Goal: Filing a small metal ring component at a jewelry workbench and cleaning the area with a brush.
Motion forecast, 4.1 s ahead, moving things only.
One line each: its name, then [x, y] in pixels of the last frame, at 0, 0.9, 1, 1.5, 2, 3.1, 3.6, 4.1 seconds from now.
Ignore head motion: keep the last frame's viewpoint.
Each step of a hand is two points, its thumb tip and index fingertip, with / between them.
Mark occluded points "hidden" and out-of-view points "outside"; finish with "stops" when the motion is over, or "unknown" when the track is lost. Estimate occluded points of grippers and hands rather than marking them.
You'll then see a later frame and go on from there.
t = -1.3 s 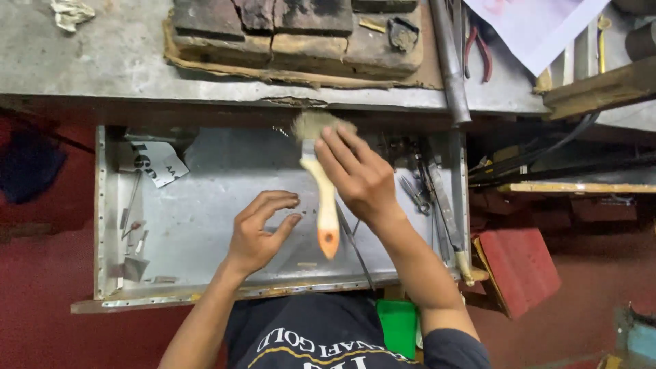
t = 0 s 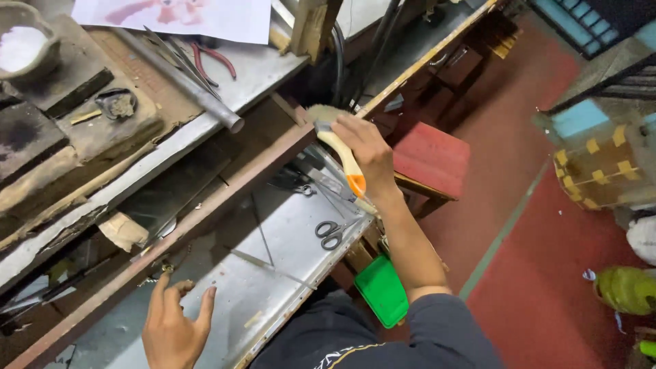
paintbrush with cream and orange handle: [339, 150] [152, 354] [209, 306] [298, 177] [264, 154] [244, 250] [266, 254] [177, 295]
shallow wooden drawer with reddish-brown front: [169, 241] [169, 241] [169, 241] [160, 251] [151, 226] [106, 247] stops
small metal ring: [188, 285] [144, 304] [140, 306] [116, 317] hidden hidden [172, 314] [166, 311]
left hand: [210, 292]/[190, 289] [206, 345]/[173, 336] [188, 342]/[165, 335] [143, 317]/[119, 318] [106, 294]/[59, 310] [198, 295]/[196, 292] [183, 317]/[113, 294] [179, 311]/[144, 306]
right hand: [336, 139]/[334, 126] [136, 342]/[128, 340] [192, 296]/[181, 295] [287, 182]/[280, 167] [256, 159]/[253, 148] [231, 273]/[227, 255] [230, 288]/[237, 281] [146, 279]/[146, 281]

